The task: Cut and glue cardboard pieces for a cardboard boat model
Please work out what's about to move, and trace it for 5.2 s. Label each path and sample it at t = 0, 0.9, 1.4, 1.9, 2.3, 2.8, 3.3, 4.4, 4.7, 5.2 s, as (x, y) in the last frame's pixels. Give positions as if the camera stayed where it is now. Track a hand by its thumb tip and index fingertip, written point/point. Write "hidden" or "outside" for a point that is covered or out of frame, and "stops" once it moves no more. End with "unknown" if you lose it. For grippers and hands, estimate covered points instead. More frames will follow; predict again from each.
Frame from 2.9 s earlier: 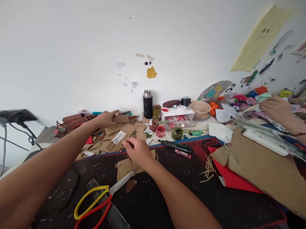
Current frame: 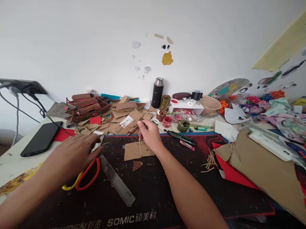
scissors with red and yellow handles: (89, 164) (103, 154) (103, 154) (103, 154) (103, 154) (103, 154) (103, 154) (85, 164) stops
flat tan cardboard strip: (140, 149) (140, 149) (140, 149) (140, 149) (140, 149) (143, 150) (150, 154) stops
left hand: (105, 149)/(101, 147) (134, 171)/(136, 170) (146, 112)/(144, 110) (145, 108)/(147, 100) (139, 133)/(141, 126) (130, 157)/(140, 141) (140, 166)/(149, 146) (93, 160)/(94, 152) (97, 158)/(89, 158) (97, 154)/(88, 156)
right hand: (137, 120)/(136, 128) (136, 122)/(133, 126) (131, 127)/(130, 131) (132, 125)/(131, 130) (142, 118)/(138, 123) (141, 119)/(139, 125) (141, 119)/(138, 126) (134, 126)/(132, 131) (132, 128)/(131, 133) (130, 130)/(130, 135)

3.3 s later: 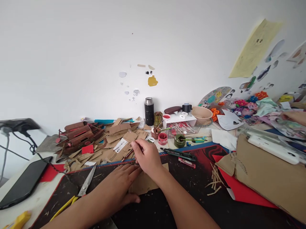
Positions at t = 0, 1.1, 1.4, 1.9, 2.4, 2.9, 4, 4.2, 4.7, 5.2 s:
scissors with red and yellow handles: (78, 196) (71, 208) (71, 209) (71, 209) (73, 208) (81, 202) stops
brown rectangular cardboard piece: (120, 128) (120, 128) (120, 128) (120, 128) (120, 128) (120, 128) (121, 127) (121, 127) (120, 128) (124, 142)
left hand: (137, 199)/(146, 171) (83, 200)/(85, 187) (87, 196)/(80, 197) (87, 191)/(77, 196) (86, 190)/(76, 195) (80, 190)/(81, 191) (118, 135)/(118, 121) (118, 134)/(116, 121) (117, 141)/(110, 122) (119, 151)/(116, 131)
right hand: (133, 142)/(131, 150) (126, 151)/(125, 157) (124, 153)/(124, 159) (123, 156)/(123, 161) (124, 156)/(124, 160) (124, 158)/(123, 161) (115, 168)/(119, 169) (115, 169)/(119, 169) (123, 150)/(124, 158) (141, 133)/(144, 144)

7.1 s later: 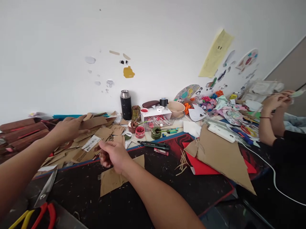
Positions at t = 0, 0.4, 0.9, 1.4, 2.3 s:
left hand: (90, 127)/(85, 116) (91, 129)/(85, 117) (91, 129)/(84, 118) (91, 129)/(87, 116) (92, 140)/(91, 122)
right hand: (97, 138)/(95, 151) (91, 143)/(93, 155) (90, 145)/(92, 157) (89, 146)/(92, 158) (92, 144)/(94, 155)

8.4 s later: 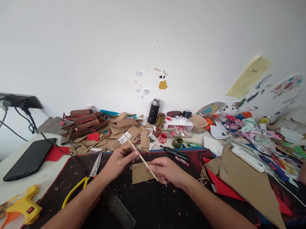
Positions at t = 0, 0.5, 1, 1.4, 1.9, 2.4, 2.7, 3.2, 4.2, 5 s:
long wooden stick: (142, 158) (132, 144) (115, 141) (116, 140) (118, 140) (122, 137) (125, 143) (123, 145) (122, 146) (123, 148)
left hand: (140, 150)/(137, 156) (130, 141)/(129, 145) (131, 141)/(130, 146) (131, 141)/(129, 145) (130, 141)/(128, 144) (130, 142)/(130, 150) (131, 147)/(133, 139) (130, 145)/(129, 144) (129, 145)/(127, 146) (129, 146)/(127, 148)
right hand: (147, 166)/(151, 172) (153, 153)/(156, 163) (142, 136)/(144, 147) (143, 136)/(141, 147) (145, 137)/(145, 147) (144, 139)/(143, 146) (141, 142)/(140, 146) (141, 142)/(141, 145) (144, 140)/(143, 144) (143, 140)/(144, 146)

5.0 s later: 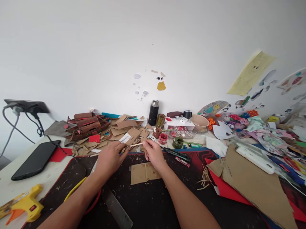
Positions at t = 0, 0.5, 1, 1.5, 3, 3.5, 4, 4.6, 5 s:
scissors with red and yellow handles: (87, 182) (87, 182) (87, 182) (86, 184) (111, 170) (121, 154) (124, 149) (128, 158) (139, 149)
long wooden stick: (122, 148) (119, 149) (106, 139) (94, 133) (100, 133) hidden hidden (123, 143) (135, 138)
left hand: (128, 147)/(127, 149) (128, 147)/(126, 149) (113, 136)/(114, 138) (98, 129)/(101, 131) (102, 131)/(104, 134) unknown
right hand: (141, 141)/(143, 146) (142, 141)/(143, 146) (141, 139)/(141, 146) (73, 201)/(89, 191) (107, 175)/(109, 168) (111, 155)/(117, 153) (123, 149)/(124, 147) (126, 153)/(121, 152) (133, 148)/(131, 148)

